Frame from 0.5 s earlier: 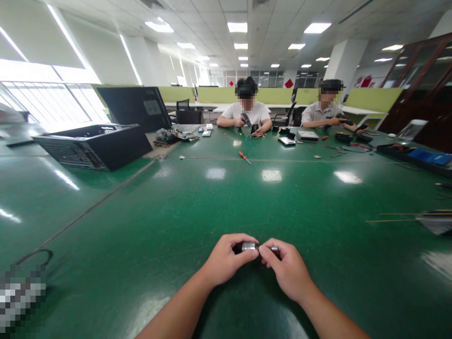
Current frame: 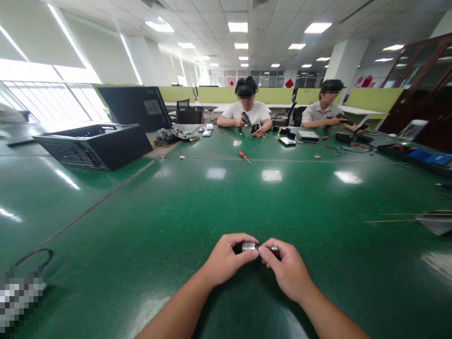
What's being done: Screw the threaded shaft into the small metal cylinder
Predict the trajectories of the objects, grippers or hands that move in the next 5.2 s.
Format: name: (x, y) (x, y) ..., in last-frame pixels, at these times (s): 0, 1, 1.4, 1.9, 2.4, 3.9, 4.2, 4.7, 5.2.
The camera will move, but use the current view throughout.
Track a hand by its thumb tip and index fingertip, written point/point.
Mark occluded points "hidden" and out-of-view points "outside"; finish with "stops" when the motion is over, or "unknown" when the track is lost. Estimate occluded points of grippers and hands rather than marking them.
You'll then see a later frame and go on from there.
small metal cylinder with shaft: (250, 248) (250, 248) (249, 246) (243, 242) (240, 226) outside outside outside outside
small coil spring: (267, 250) (267, 249) (267, 247) (273, 241) (281, 237) hidden hidden hidden hidden
right hand: (259, 248)/(260, 259) (259, 248)/(260, 258) (262, 247)/(261, 254) (272, 239)/(271, 248) (285, 232)/(280, 251) (246, 330)/outside (244, 319)/(231, 313) (242, 336)/(230, 320) (243, 338)/(231, 321)

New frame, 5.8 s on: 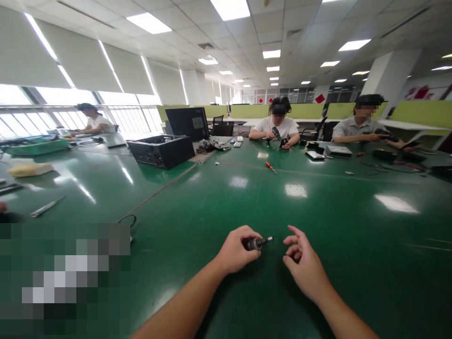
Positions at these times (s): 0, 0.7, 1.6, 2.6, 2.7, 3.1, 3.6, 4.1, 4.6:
small metal cylinder with shaft: (256, 244) (262, 248) (264, 253) (264, 252) (263, 252) (264, 251) (262, 249) (262, 248) (250, 236)
small coil spring: (263, 241) (273, 251) (279, 257) (279, 256) (280, 255) (281, 254) (282, 252) (284, 249) (297, 238)
left hand: (259, 252)/(264, 240) (267, 259)/(268, 245) (268, 264)/(270, 250) (268, 263)/(270, 249) (268, 262)/(270, 248) (267, 262)/(270, 248) (267, 260)/(269, 246) (267, 259)/(268, 245) (255, 245)/(254, 235)
right hand: (286, 255)/(288, 228) (277, 261)/(273, 245) (274, 260)/(272, 258) (276, 259)/(274, 260) (276, 259)/(274, 260) (277, 257)/(276, 259) (279, 255)/(278, 258) (282, 251)/(281, 254) (301, 231)/(298, 251)

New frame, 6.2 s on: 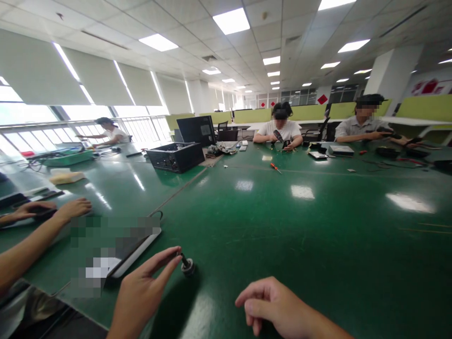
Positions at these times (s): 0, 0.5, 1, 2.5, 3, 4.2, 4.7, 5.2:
small metal cylinder with shaft: (187, 267) (187, 267) (187, 263) (277, 220) (277, 222) (275, 221) stops
small coil spring: (179, 252) (183, 258) (183, 259) (284, 225) (288, 227) (290, 226) (291, 225) (293, 222)
left hand: (181, 259)/(180, 251) (190, 263)/(188, 257) (194, 269)/(188, 247) (281, 231)/(281, 222) (281, 232)/(282, 222) (280, 231)/(279, 220) (279, 229)/(278, 218) (278, 226)/(277, 216)
right hand: (243, 309)/(237, 310) (241, 316)/(236, 311) (240, 326)/(232, 314) (287, 232)/(282, 223) (286, 229)/(283, 229) (288, 226)/(286, 229) (288, 225)/(286, 228) (290, 221)/(288, 226)

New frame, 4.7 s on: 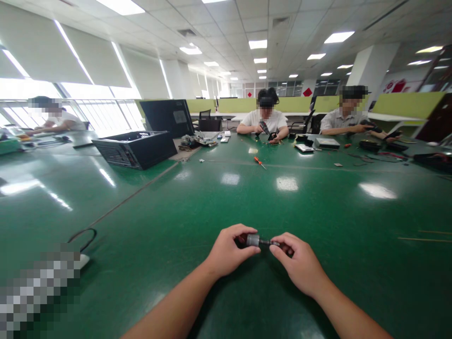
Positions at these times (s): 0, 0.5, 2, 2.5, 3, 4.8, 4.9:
small metal cylinder with shaft: (254, 241) (252, 238) (239, 239) (174, 287) outside hidden hidden
small coil spring: (275, 244) (277, 240) (288, 234) (286, 238) (283, 247) hidden hidden
left hand: (260, 251)/(259, 235) (258, 247)/(257, 232) (246, 247)/(246, 233) unknown
right hand: (271, 246)/(269, 248) (274, 240)/(272, 245) (292, 226)/(286, 245) (288, 230)/(284, 249) (285, 250)/(278, 250) (268, 273)/(259, 265) (269, 272)/(260, 262)

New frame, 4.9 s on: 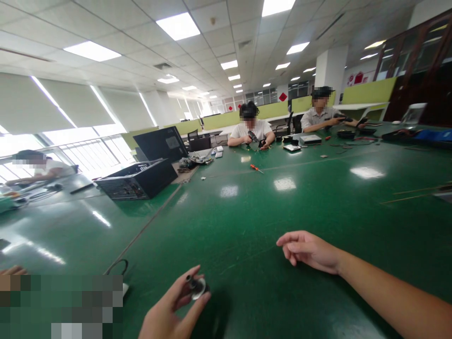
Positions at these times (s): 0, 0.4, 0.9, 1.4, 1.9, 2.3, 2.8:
small metal cylinder with shaft: hidden (261, 224) (270, 231) (274, 235) (273, 234) stops
small coil spring: hidden (266, 220) (279, 230) (285, 235) (287, 234) (288, 233) (290, 231)
right hand: (288, 248)/(279, 245) (292, 231)/(288, 214) (288, 240)/(281, 226) (287, 238)/(284, 237) (287, 238)/(288, 239) (287, 235)/(288, 238) (287, 231)/(289, 236)

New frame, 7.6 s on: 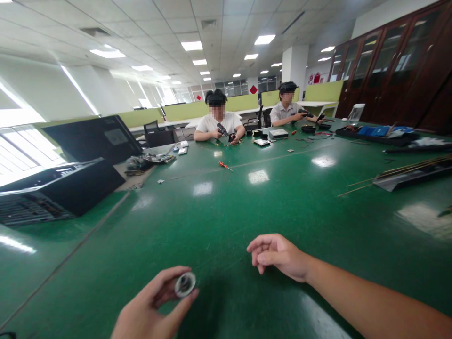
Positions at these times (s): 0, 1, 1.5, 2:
small metal cylinder with shaft: (185, 284) (247, 253) (247, 250) (245, 249)
left hand: (200, 287)/(190, 273) (254, 260)/(254, 247) (252, 256)/(251, 245) (251, 254)/(251, 246)
right hand: (257, 261)/(250, 253) (257, 255)/(255, 253) (257, 253)/(257, 254) (256, 251)/(258, 254)

